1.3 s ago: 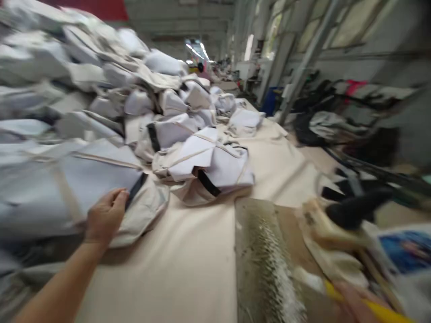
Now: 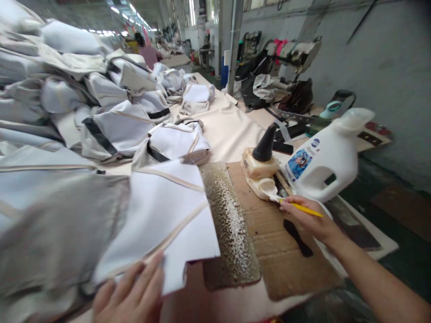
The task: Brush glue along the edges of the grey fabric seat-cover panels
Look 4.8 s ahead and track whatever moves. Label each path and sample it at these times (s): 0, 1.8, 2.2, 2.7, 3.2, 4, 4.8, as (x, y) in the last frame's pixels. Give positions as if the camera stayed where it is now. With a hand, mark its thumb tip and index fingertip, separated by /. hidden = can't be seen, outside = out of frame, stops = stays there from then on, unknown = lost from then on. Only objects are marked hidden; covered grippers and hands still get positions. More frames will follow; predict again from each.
yellow-handled glue brush: (298, 207) hidden (228, 168) (228, 168) (235, 194) (237, 197) (252, 263)
grey fabric panel with beige seams: hidden (192, 229) (190, 226) (190, 228) (185, 228) (187, 226) (182, 222)

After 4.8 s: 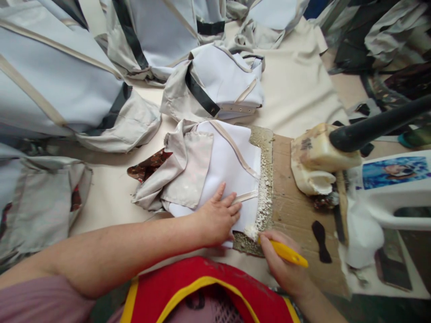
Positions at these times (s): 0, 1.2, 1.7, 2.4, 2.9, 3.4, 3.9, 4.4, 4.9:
yellow-handled glue brush: (279, 249) (406, 288) (370, 235) (286, 171) (291, 176) (292, 184) (288, 204) (289, 224) (292, 206)
grey fabric panel with beige seams: (205, 175) (150, 190) (211, 196) (211, 190) (211, 188) (207, 190) (207, 188) stops
right hand: (265, 232)/(261, 239) (369, 258)/(357, 251) (342, 215)/(329, 212) (275, 164)/(273, 171) (276, 169)/(273, 175) (277, 177)/(276, 185) (273, 198)/(272, 208) (273, 210)/(269, 218) (279, 197)/(274, 203)

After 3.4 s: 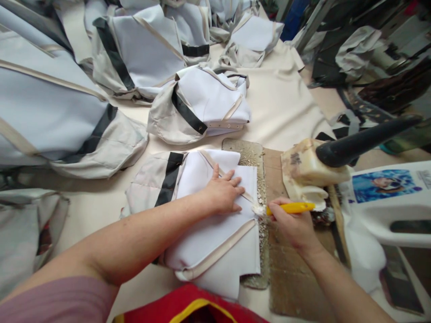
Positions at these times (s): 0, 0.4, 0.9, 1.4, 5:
yellow-handled glue brush: (286, 208) (284, 231) (287, 256) (288, 233) (339, 256)
grey fabric panel with beige seams: (199, 215) (199, 213) (200, 210) (200, 206) outside
grey fabric panel with beige seams: (201, 103) (201, 103) (201, 103) (201, 103) (197, 175)
left hand: (242, 211)/(245, 192) (242, 211)/(245, 192) (242, 211)/(244, 193) (242, 211)/(245, 193) (139, 128)/(160, 121)
right hand: (270, 200)/(270, 208) (268, 224)/(268, 235) (268, 240)/(265, 249) (273, 224)/(269, 230) (312, 245)/(310, 231)

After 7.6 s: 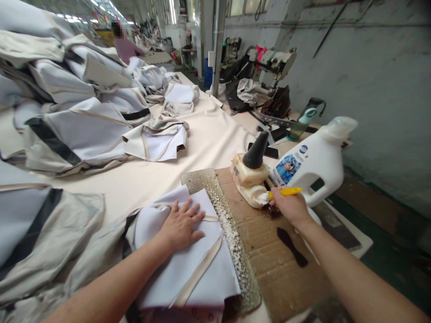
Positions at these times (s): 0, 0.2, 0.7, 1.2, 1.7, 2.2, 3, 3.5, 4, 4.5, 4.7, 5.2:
yellow-handled glue brush: (279, 193) (293, 199) (295, 219) (288, 210) (294, 208) (213, 180) (229, 212) (222, 196) (230, 211) (239, 229) (236, 221) (249, 231)
grey fabric panel with beige seams: (182, 256) (181, 255) (182, 256) (183, 257) (180, 264) (181, 263) (181, 262) (181, 262) (181, 261) (182, 259) (181, 257) (169, 255)
right hand: (272, 191)/(270, 197) (280, 193)/(278, 198) (277, 212)/(277, 215) (277, 210)/(274, 204) (274, 203)/(277, 206) (205, 182)/(206, 187) (216, 211)/(220, 216) (211, 195)/(213, 200) (217, 211)/(220, 218) (224, 227)/(228, 235) (223, 225)/(227, 232) (230, 231)/(232, 237)

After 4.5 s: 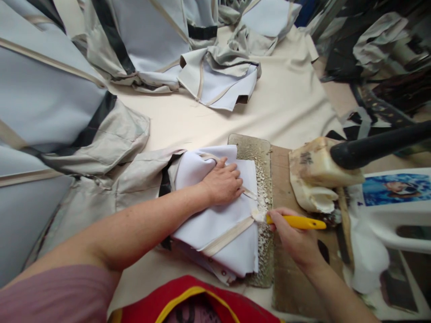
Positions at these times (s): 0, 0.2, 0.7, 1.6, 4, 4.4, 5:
yellow-handled glue brush: (291, 221) (293, 211) (309, 231) (292, 264) (327, 217) (284, 160) (289, 177)
grey fabric panel with beige seams: (210, 211) (209, 208) (202, 203) (200, 201) (212, 221) (214, 217) (210, 216)
left hand: (244, 191)/(236, 186) (244, 191)/(236, 186) (244, 266)/(243, 243) (237, 280)/(240, 238) (256, 201)/(255, 182) (253, 197)/(255, 180) (251, 198)/(254, 181)
right hand: (270, 208)/(269, 217) (273, 207)/(271, 215) (281, 218)/(276, 222) (272, 250)/(269, 259) (311, 204)/(298, 207) (276, 156)/(271, 165) (278, 170)/(275, 179)

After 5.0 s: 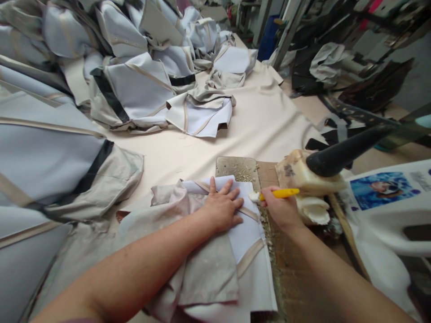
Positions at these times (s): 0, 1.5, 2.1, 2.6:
yellow-handled glue brush: (275, 194) (295, 245) (299, 273) (304, 303)
grey fabric panel with beige seams: (205, 247) (201, 236) (198, 233) (198, 238)
left hand: (244, 221)/(245, 202) (261, 306)/(257, 273) (253, 299)/(254, 271) (252, 298)/(253, 274)
right hand: (264, 189)/(263, 197) (282, 234)/(279, 246) (280, 262)/(280, 276) (286, 285)/(285, 300)

